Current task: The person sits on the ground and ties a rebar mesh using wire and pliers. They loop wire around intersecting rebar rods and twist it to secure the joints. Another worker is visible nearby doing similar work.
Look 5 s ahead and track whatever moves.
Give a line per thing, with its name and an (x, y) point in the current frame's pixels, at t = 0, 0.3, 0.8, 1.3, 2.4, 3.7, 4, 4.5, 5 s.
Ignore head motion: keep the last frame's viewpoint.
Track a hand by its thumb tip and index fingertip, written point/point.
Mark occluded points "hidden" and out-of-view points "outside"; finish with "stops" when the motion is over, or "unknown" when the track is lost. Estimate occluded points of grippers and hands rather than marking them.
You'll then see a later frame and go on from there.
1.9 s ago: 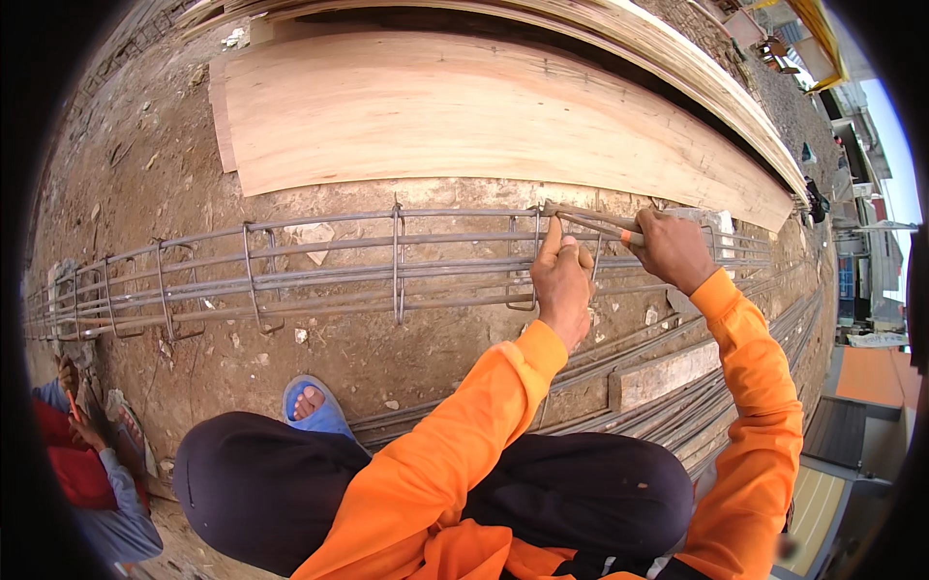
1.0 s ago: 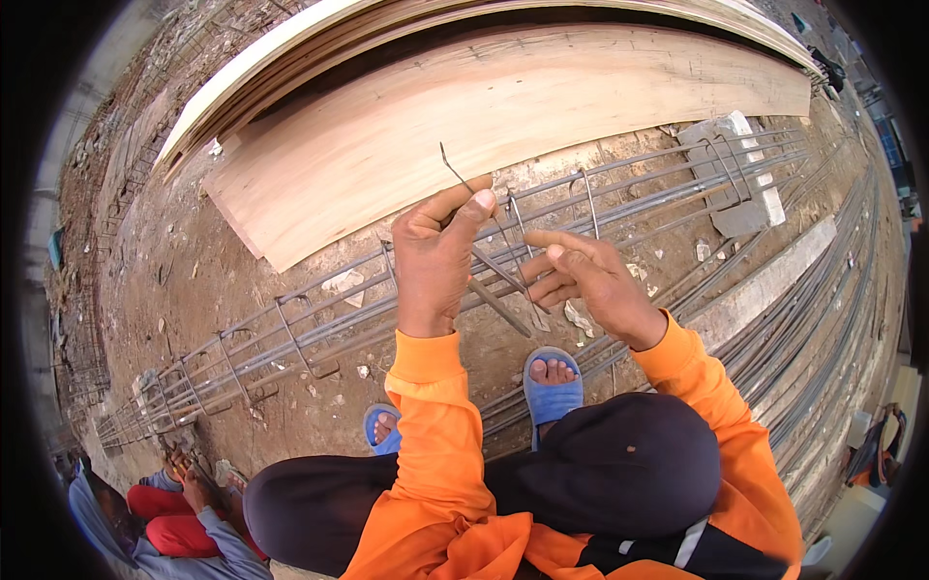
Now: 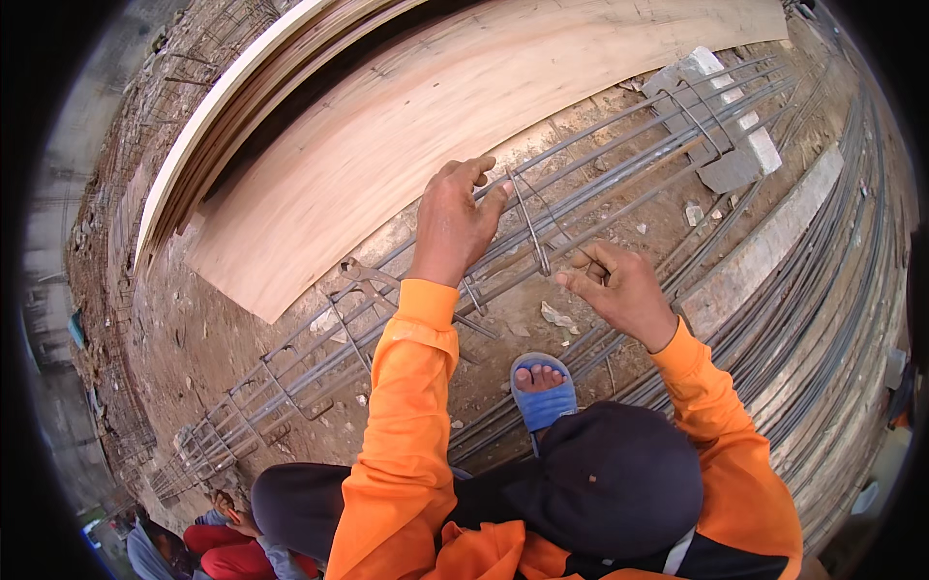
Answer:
thin tie wire: (501, 175) (534, 157) (557, 139) (569, 137) (548, 154) (569, 148) (570, 148) (558, 146) (588, 144)
rectangular steel stirrup: (530, 222) (564, 205) (589, 185) (600, 183) (574, 157) (599, 197) stops
left hand: (507, 181)/(490, 166) (538, 164)/(527, 153) (566, 145)/(556, 144) (569, 130)/(556, 145) (545, 167)/(526, 170) (554, 136)/(547, 140) (577, 150)/(565, 151) (570, 153)/(521, 128) (567, 139)/(540, 128)
right hand: (568, 275)/(575, 260) (578, 253)/(586, 236) (667, 212)/(652, 190) (630, 168)/(618, 159) (583, 179)/(584, 177) (594, 155)/(587, 147) (587, 138)/(591, 132) (557, 135)/(559, 135) (595, 134)/(604, 126)

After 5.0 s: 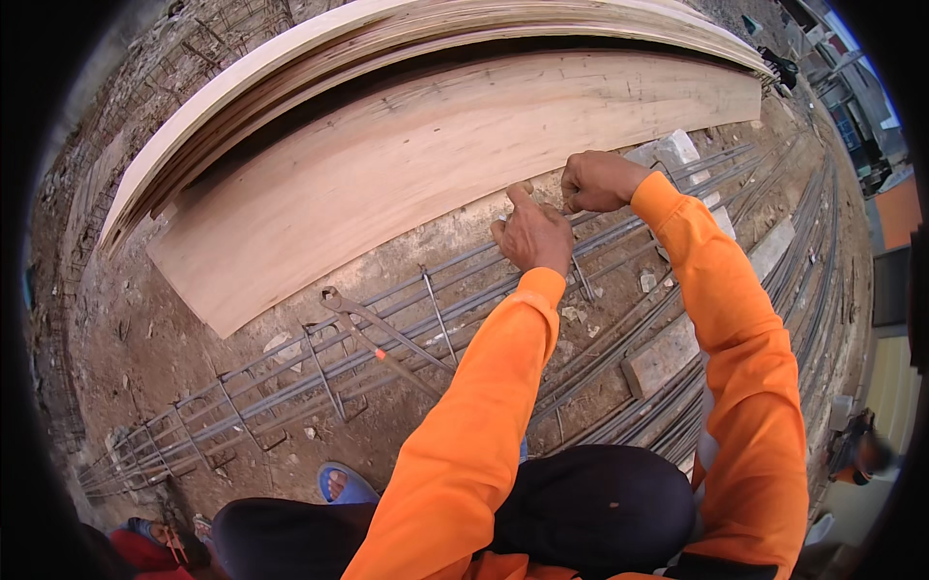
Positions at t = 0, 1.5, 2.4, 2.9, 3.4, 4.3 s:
steel tying pliers with orange band: (377, 335) (645, 190) (588, 193) (593, 200) (699, 171) (696, 177)
thin tie wire: (562, 212) (564, 205) (564, 205) (563, 210) (641, 254) (569, 293)
left hand: (545, 205)/(521, 191) (573, 197)/(592, 208) (580, 218)/(573, 217) (581, 220)/(580, 219) (635, 275)/(631, 268) (558, 298)/(555, 307)
right hand: (571, 204)/(580, 198) (675, 219)/(686, 218) (624, 177)/(617, 169) (625, 192)/(628, 180) (693, 196)/(711, 197) (675, 202)/(683, 210)

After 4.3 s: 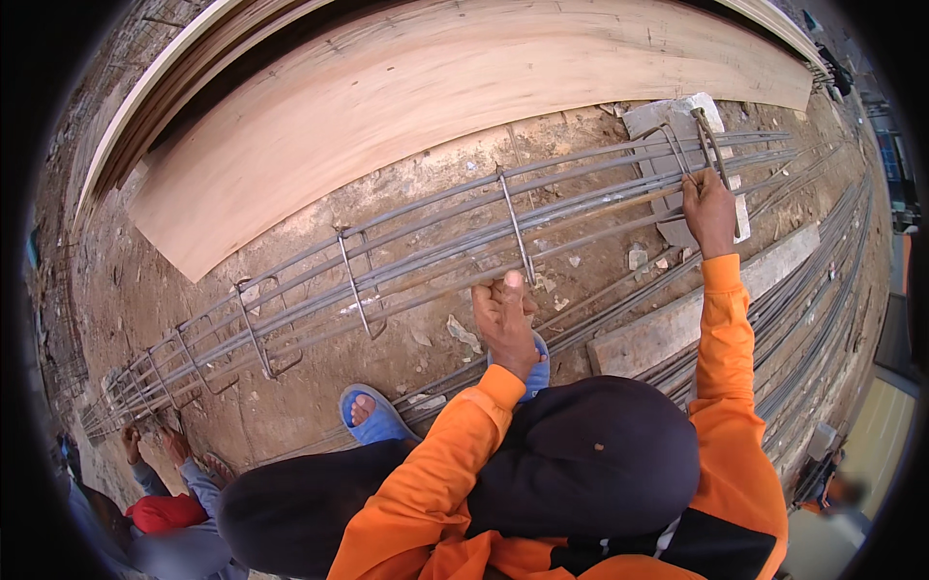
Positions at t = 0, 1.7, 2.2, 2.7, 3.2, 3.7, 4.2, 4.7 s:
steel tying pliers with orange band: (711, 151) (714, 180) stops
thin tie wire: (501, 275) hidden hidden hidden (505, 237) (527, 228) (525, 230) (518, 233)
long rebar rod: hidden (359, 285) (367, 282) (374, 301) stops
left hand: (507, 270)/(508, 276) (503, 267)/(498, 246) (493, 256)/(487, 240) (496, 267)/(493, 249) (513, 227)/(495, 217) (523, 221)/(501, 245) (518, 216)/(492, 233) (497, 209)/(492, 236)
right hand: (682, 174)/(690, 186) (595, 212)/(585, 186) (599, 208)/(587, 195) (604, 227)/(599, 214) (602, 241)/(588, 208) (595, 243)/(577, 226) (546, 233)/(549, 227) (533, 231)/(534, 223)

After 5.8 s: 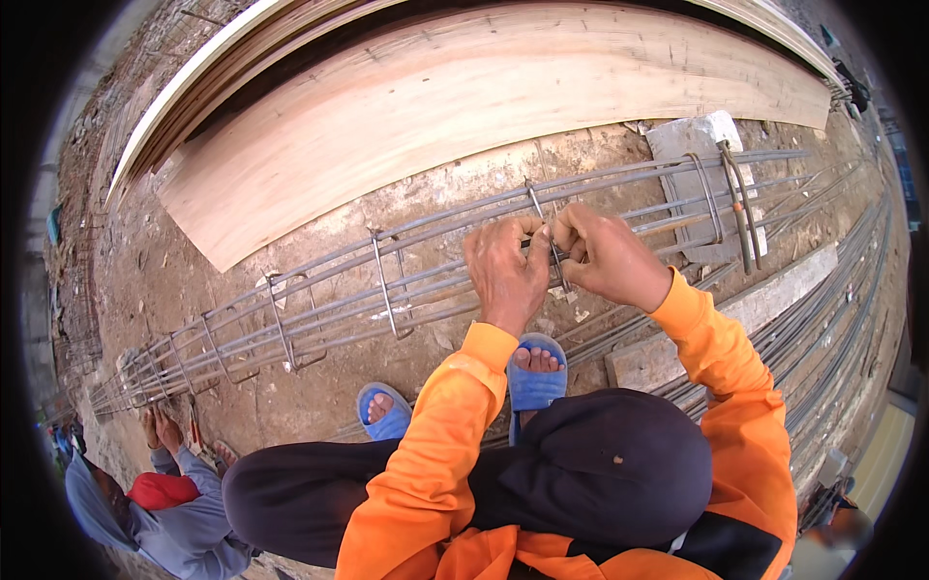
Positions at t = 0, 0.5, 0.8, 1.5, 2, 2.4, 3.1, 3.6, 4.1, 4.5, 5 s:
steel tying pliers with orange band: (740, 206) (740, 206) (740, 206) (740, 206) (740, 206) (740, 206) (732, 178) (748, 199) (597, 224) (604, 231) (585, 202)
left hand: (543, 234)/(536, 229) (524, 245)/(541, 227) (533, 218)/(528, 235) (555, 216)/(547, 228) (549, 209)/(552, 231) (555, 209)/(554, 219) (531, 237)/(530, 232) (579, 333)/(570, 331) (541, 253)/(549, 246) (537, 230)/(559, 242) (545, 234)/(560, 252)
right hand: (567, 256)/(567, 239) (573, 244)/(551, 231) (583, 246)/(570, 237) (584, 251)/(572, 244) (569, 225)/(572, 230) (596, 235)/(575, 228) (700, 209)/(717, 186) (735, 221)/(732, 217) (676, 228)/(652, 181) (674, 233)/(651, 173) (643, 164)/(640, 140)

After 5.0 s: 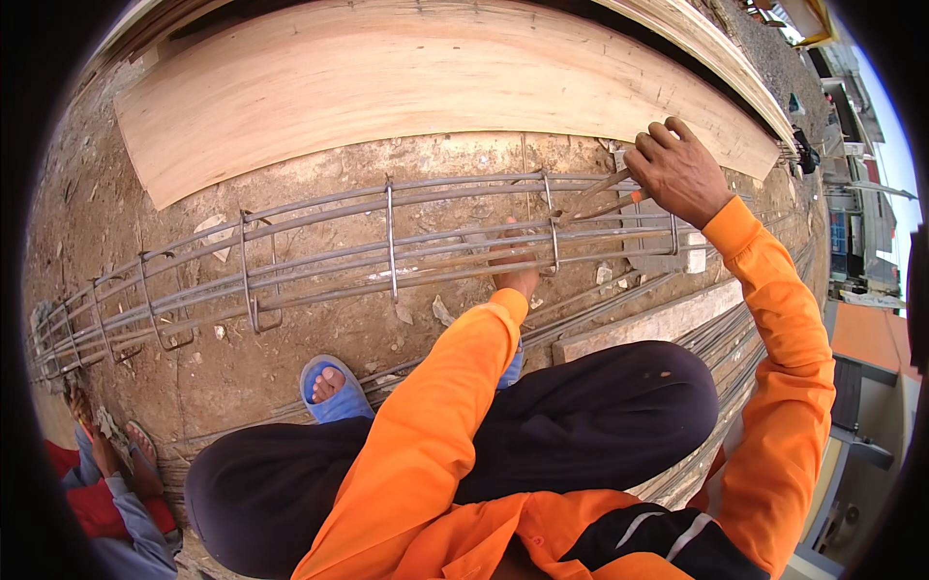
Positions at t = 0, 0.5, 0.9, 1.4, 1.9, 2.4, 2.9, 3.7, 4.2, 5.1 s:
steel tying pliers with orange band: (607, 196) (602, 211) (606, 215) (607, 214) (630, 236) (620, 235) (640, 266) (610, 126) (577, 128) (531, 123)
long rebar rod: (393, 251) (401, 250) (417, 255) (416, 260) (421, 260) (384, 251) (367, 249) (372, 252) (397, 279) hidden
left hand: (516, 221)/(522, 240) (516, 217)/(521, 224) (526, 223)/(527, 229) (526, 222)/(534, 239) (522, 259)/(518, 268) (539, 235)/(525, 221) (548, 233)/(522, 225) (542, 207)/(518, 209) (556, 217)/(544, 215) (554, 228)/(544, 218)
right hand: (638, 177)/(640, 158) (666, 246)/(663, 210) (666, 231)/(639, 187) (669, 218)/(650, 189) (672, 256)/(652, 240) (665, 258)/(647, 243) (663, 294)/(639, 292) (644, 120)/(612, 92) (632, 114)/(570, 95) (531, 99)/(525, 95)

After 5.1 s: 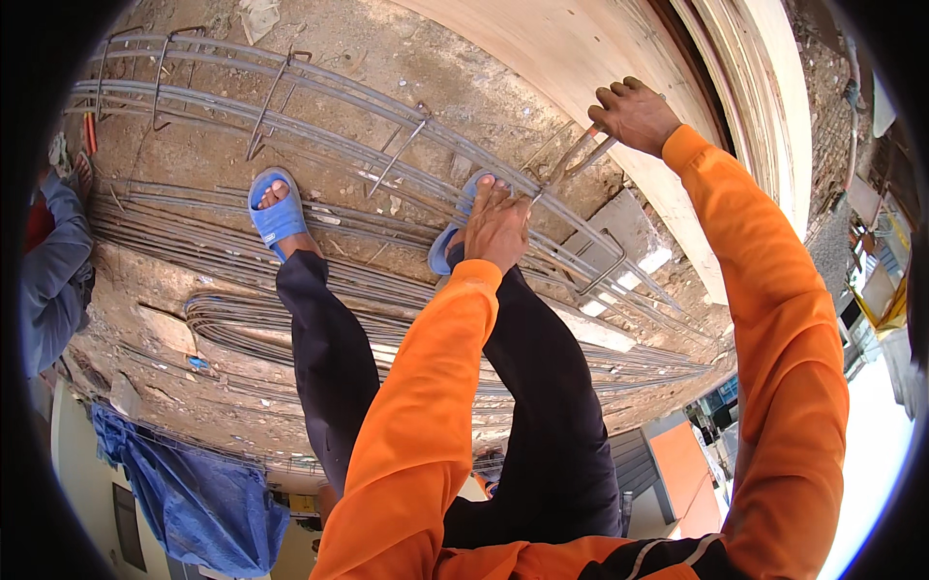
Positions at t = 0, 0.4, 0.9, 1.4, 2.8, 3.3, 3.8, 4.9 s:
steel tying pliers with orange band: (581, 152) (610, 189) (592, 163) (604, 175) (614, 200) (586, 158) (610, 195) (619, 198)
right hand: (607, 126)/(608, 118) (646, 208)/(628, 182) (610, 157)/(611, 142) (633, 188)/(603, 151) (634, 217)/(633, 198) (602, 149)/(586, 135) (623, 218)/(633, 212) (647, 219)/(609, 183)

